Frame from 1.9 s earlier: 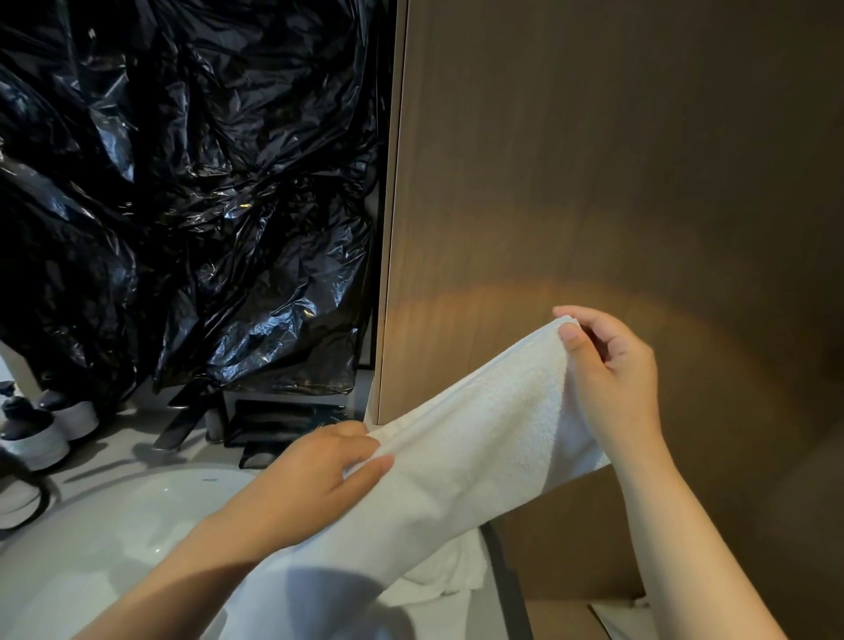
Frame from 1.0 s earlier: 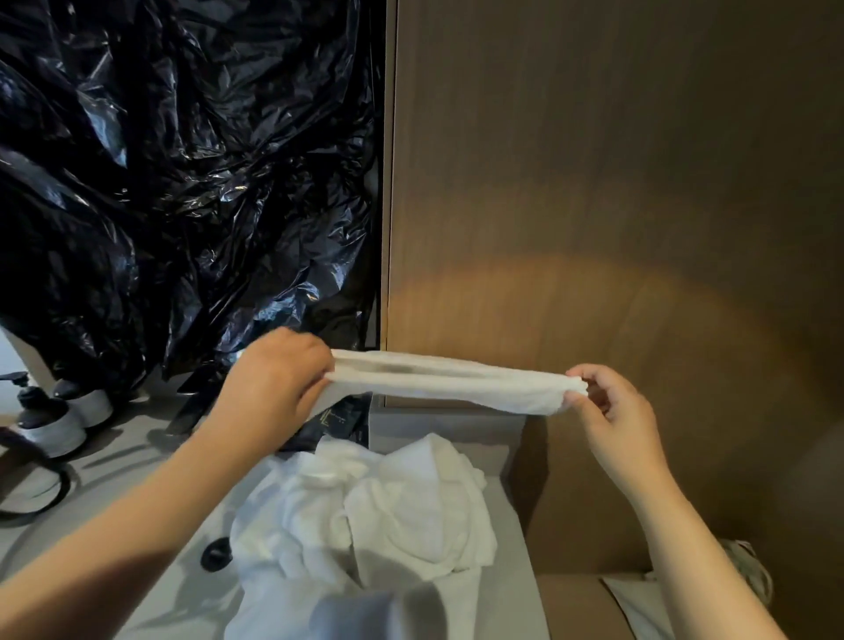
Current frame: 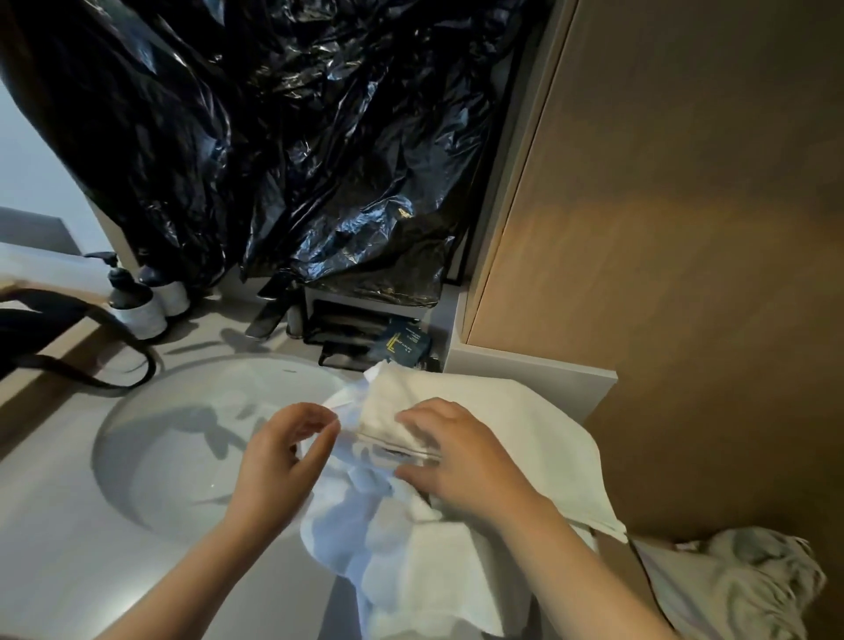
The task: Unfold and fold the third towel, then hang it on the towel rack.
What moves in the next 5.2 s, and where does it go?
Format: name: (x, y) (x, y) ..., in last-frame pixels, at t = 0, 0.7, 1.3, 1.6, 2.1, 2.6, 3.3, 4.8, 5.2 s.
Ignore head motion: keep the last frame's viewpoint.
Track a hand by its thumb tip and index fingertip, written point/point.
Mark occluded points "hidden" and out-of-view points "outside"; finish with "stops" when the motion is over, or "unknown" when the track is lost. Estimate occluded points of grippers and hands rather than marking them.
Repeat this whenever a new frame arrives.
white terry towel: (501, 435) (459, 402) (460, 404) (440, 432) (486, 436) (475, 439) (481, 448) stops
left hand: (334, 426)/(337, 423) (404, 376)/(377, 350) (395, 344)/(367, 348) (371, 374)/(363, 398) (337, 435)/(344, 442) (343, 418)/(349, 443) (408, 429)/(397, 393) (443, 499)/(453, 493) (449, 516)/(440, 517)
right hand: (395, 464)/(395, 418) (492, 298)/(501, 320) (489, 303)/(487, 313) (448, 357)/(445, 359) (378, 426)/(371, 424) (373, 464)/(365, 449) (567, 479)/(561, 477) (575, 540)/(584, 554) (575, 551)/(570, 550)

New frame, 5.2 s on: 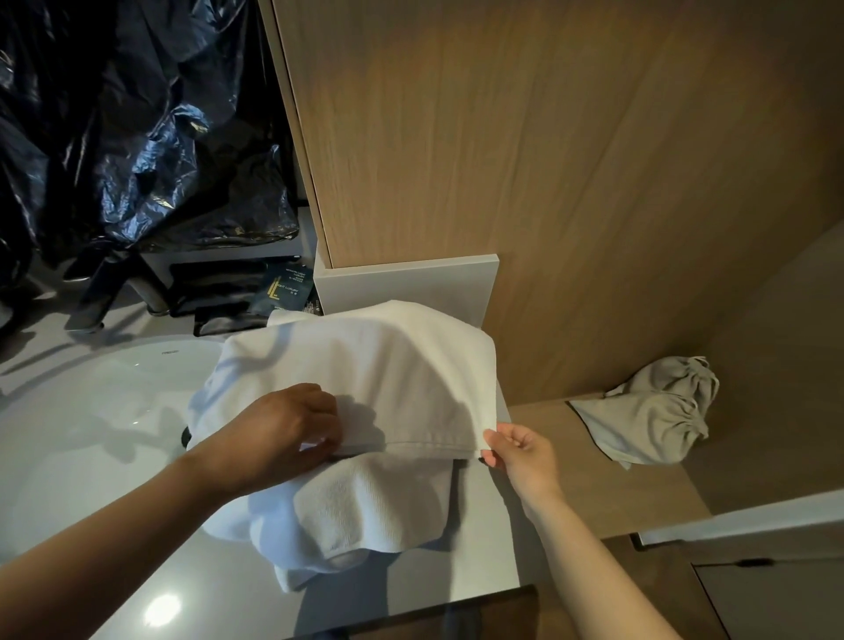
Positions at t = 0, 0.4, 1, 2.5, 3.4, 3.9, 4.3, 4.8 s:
white terry towel: (376, 373) (376, 375) (410, 392) (405, 45) outside outside outside hidden
left hand: (337, 452)/(327, 455) (368, 427)/(357, 425) (461, 341)/(449, 317) unknown
right hand: (487, 436)/(484, 437) (481, 436)/(495, 450) (511, 413)/(521, 433) unknown

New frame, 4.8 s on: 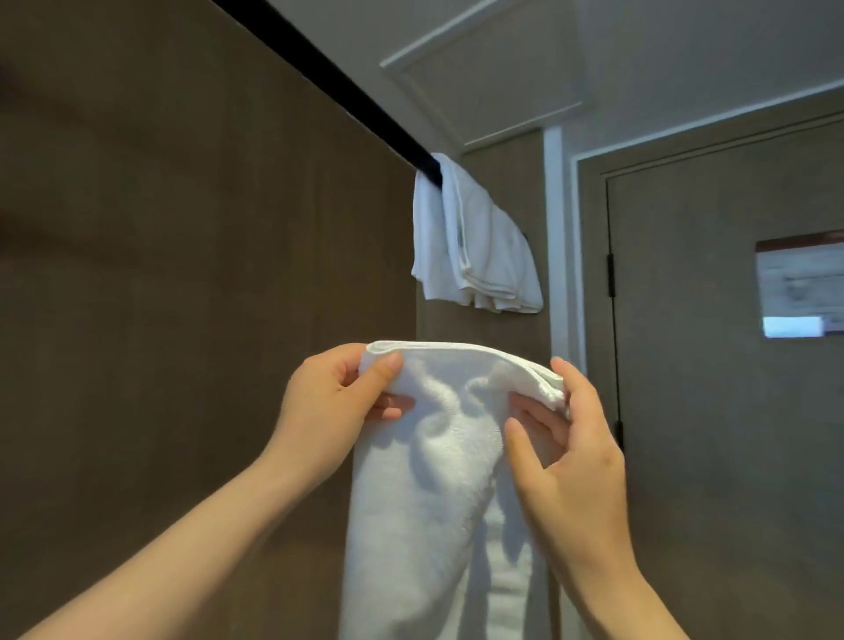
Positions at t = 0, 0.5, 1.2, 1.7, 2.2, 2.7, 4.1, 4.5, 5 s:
white terry towel: (442, 495) (502, 401) (414, 274) (376, 228) (340, 244) (359, 261) (379, 269) (389, 261) (388, 239)
left hand: (394, 356)/(406, 365) (456, 245)/(469, 248) (423, 69)/(394, 97) outside/(388, 21) (392, 35)/outside (392, 141)/(336, 108) (369, 115)/(354, 131) (356, 108)/(368, 126) (366, 69)/(361, 80)
right hand: (509, 426)/(545, 358) (539, 324)/(602, 242) (447, 168)/(504, 106) (426, 106)/(472, 68) (410, 88)/(406, 78) (411, 91)/(384, 116) (446, 195)/(442, 220) (445, 217)/(429, 236) (459, 176)/(449, 178)

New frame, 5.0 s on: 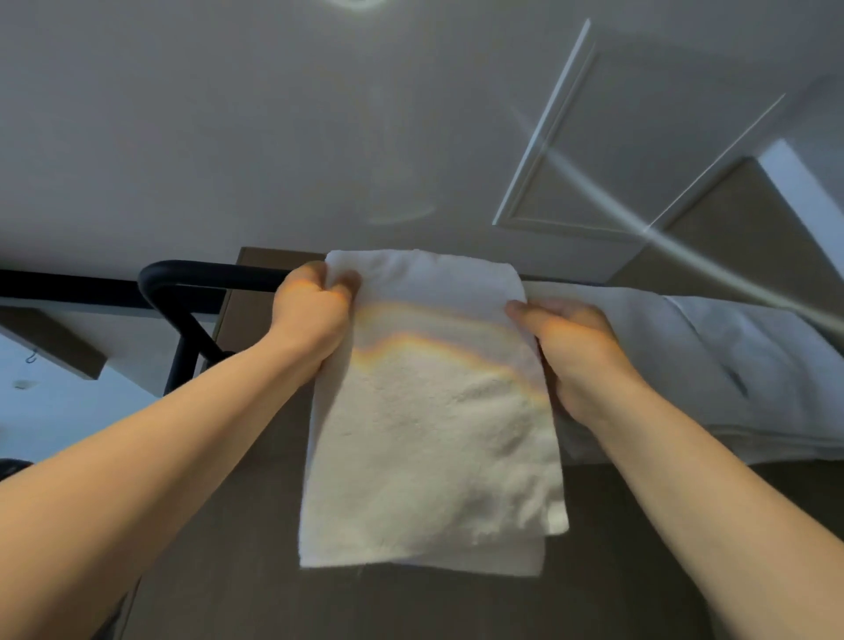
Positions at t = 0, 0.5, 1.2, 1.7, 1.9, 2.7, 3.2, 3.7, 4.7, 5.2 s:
white terry towel: (429, 409) (457, 363) (449, 377) (442, 390) (449, 392) (427, 397) (423, 376) (422, 332) (422, 357) (421, 359)
left hand: (348, 268)/(354, 276) (370, 241)/(344, 244) (415, 358)/(371, 338) (403, 434)/(400, 408) (426, 539)/(428, 476) (501, 479)/(499, 437) (441, 440)/(413, 409) (404, 350)/(400, 343) (345, 408)/(358, 397) (351, 397)/(369, 404)
right hand: (503, 305)/(491, 313) (511, 277)/(508, 280) (517, 302)/(521, 291) (521, 385)/(528, 404) (541, 389)/(533, 400) (519, 424)/(490, 438) (487, 302)/(486, 304) (485, 269)/(502, 267) (493, 385)/(504, 366) (509, 412)/(482, 411)

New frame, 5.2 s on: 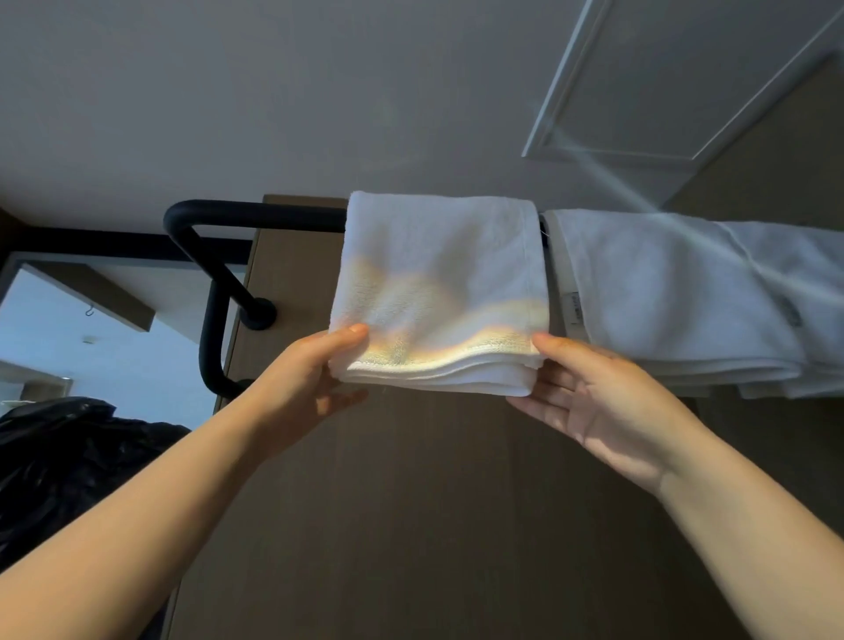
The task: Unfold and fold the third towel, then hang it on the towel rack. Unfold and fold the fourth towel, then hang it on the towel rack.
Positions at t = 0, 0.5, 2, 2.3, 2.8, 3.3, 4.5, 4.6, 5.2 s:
white terry towel: (442, 290) (441, 281) (432, 287) (432, 288) (434, 288) (446, 289) (466, 360) (466, 360) hidden
left hand: (372, 328)/(391, 336) (374, 311)/(371, 353) (365, 347)/(373, 358) (363, 352)/(376, 355) (365, 353)/(341, 341) (383, 359)/(383, 353) outside outside unknown
right hand: (532, 341)/(505, 341) (531, 315)/(521, 316) (512, 334)/(500, 324) (527, 340)/(508, 341) (526, 351)/(547, 348) (541, 348)/(571, 365) outside outside outside

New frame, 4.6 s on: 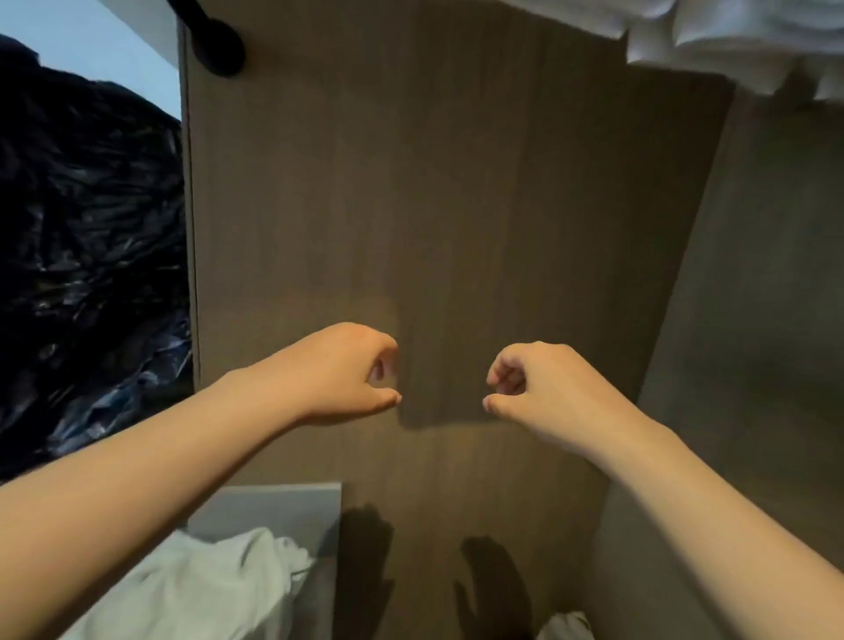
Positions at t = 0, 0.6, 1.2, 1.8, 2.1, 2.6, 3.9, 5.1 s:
white hand towel: (251, 567) (251, 567) (251, 567) (251, 567) (251, 567) (211, 611) (182, 589) (213, 535)
left hand: (405, 391)/(394, 375) outside outside outside (84, 622)/(85, 616) (151, 596)/(131, 601) (149, 545)/(145, 539) (122, 483)/(132, 490)
right hand: (482, 397)/(487, 388) outside outside outside/(188, 631) (213, 584)/(230, 569) (232, 584)/(248, 571) (213, 548)/(215, 526) (281, 477)/(270, 503)

